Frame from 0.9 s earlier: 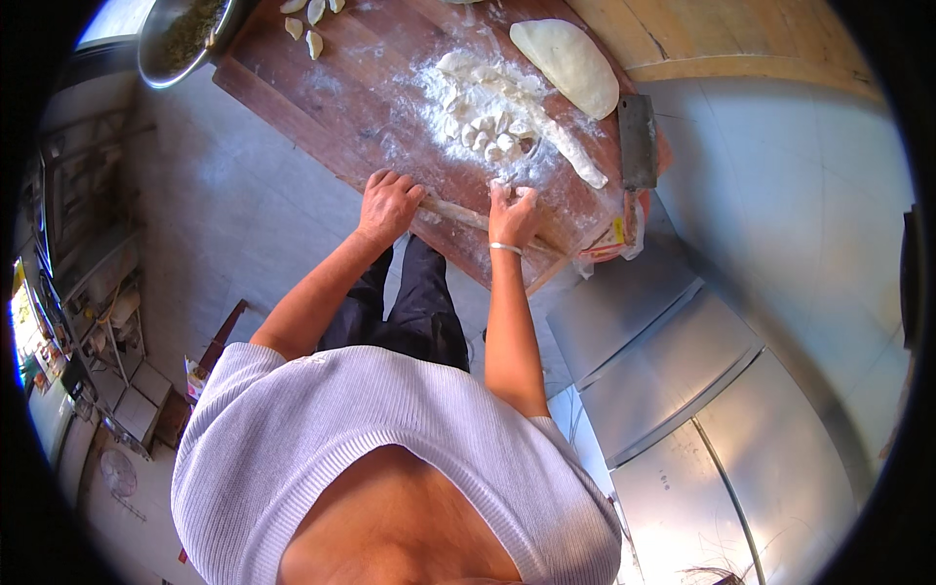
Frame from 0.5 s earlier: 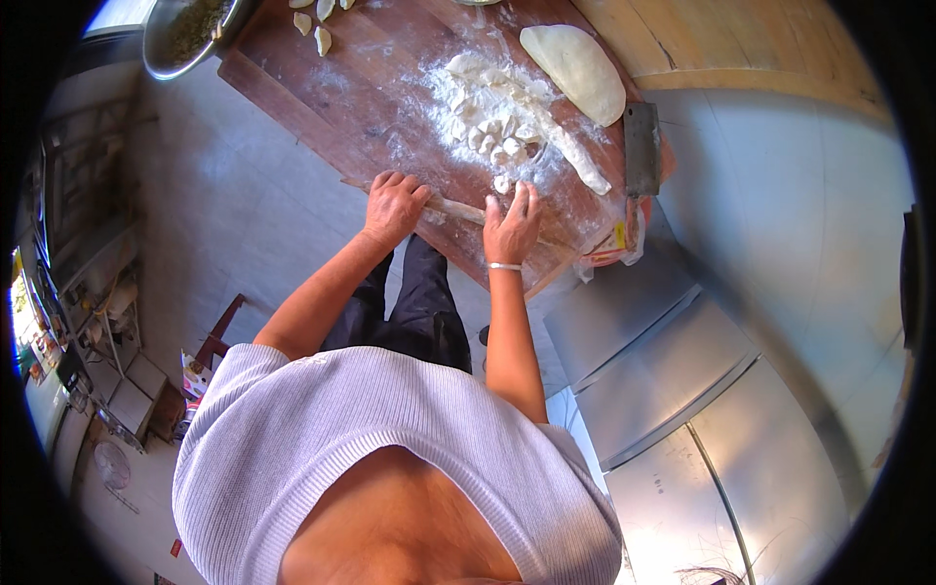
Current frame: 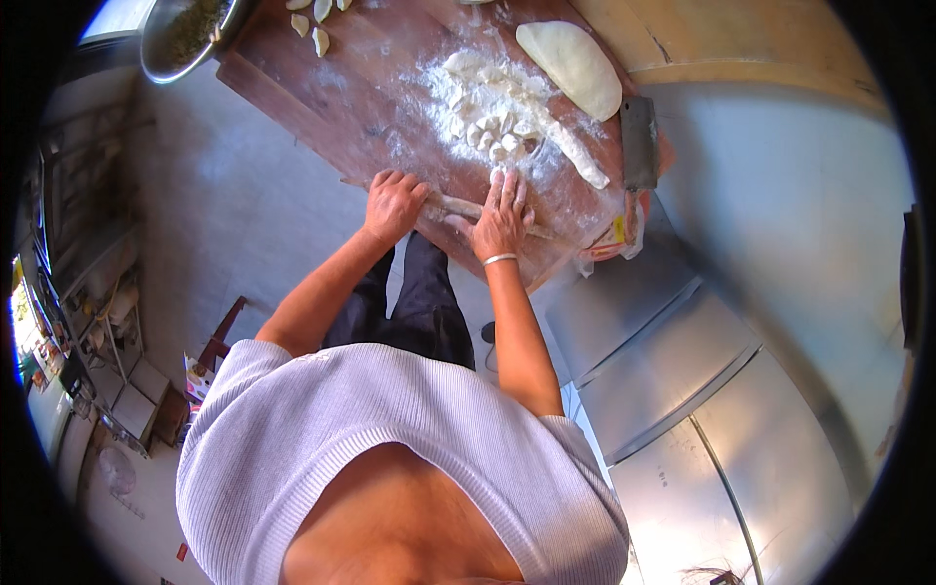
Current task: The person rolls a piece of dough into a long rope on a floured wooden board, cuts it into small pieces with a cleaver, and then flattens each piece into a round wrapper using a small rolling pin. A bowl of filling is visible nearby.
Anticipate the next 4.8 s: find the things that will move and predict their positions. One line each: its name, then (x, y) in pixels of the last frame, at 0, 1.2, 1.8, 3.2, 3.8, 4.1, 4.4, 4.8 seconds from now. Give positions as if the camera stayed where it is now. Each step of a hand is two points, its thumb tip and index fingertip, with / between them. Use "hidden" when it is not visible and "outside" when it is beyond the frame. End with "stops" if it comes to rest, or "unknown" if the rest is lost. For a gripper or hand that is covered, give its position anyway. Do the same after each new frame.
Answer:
wooden rolling pin: (459, 208) (480, 191) (463, 209) (478, 189) (455, 225) (447, 226) (439, 223) (443, 219)
small round piece of dough: (499, 177) (486, 199) (486, 199) (486, 199) (486, 199) (470, 211) (456, 211) (457, 203)
left hand: (421, 201)/(424, 192) (448, 178)/(425, 118) (420, 198)/(421, 161) (450, 169)/(427, 115) (412, 216)/(414, 179) (406, 220)/(406, 208) (407, 216)/(411, 204) (419, 209)/(423, 201)
right hand: (453, 217)/(501, 173) (503, 213)/(558, 187) (485, 254)/(533, 225) (503, 206)/(555, 176) (473, 261)/(520, 228) (490, 208)/(495, 211) (482, 204)/(489, 207) (494, 198)/(501, 198)

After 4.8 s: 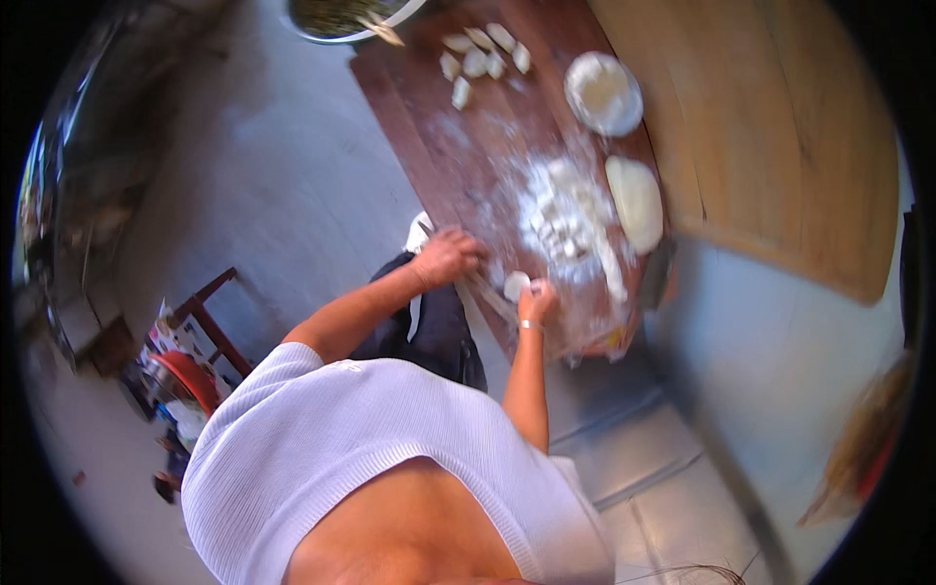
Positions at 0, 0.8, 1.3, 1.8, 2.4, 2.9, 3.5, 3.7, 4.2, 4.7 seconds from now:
wooden rolling pin: (484, 290) (508, 269) (501, 292) (498, 274) (512, 284) stops
small round piece of dough: (516, 287) (507, 174) (495, 161) stops
left hand: (467, 273)/(473, 268) (495, 251)/(498, 245) (482, 251)/(483, 248) (480, 259)/(492, 234) stops
right hand: (524, 285)/(530, 287) (534, 168)/(535, 163) (566, 246)/(573, 242) (550, 265)/(572, 253) (553, 293)/(584, 281) (531, 298)/(564, 275) (534, 269)/(571, 243) (537, 270)/(569, 245) (543, 261)/(566, 233) (526, 269)/(563, 237)

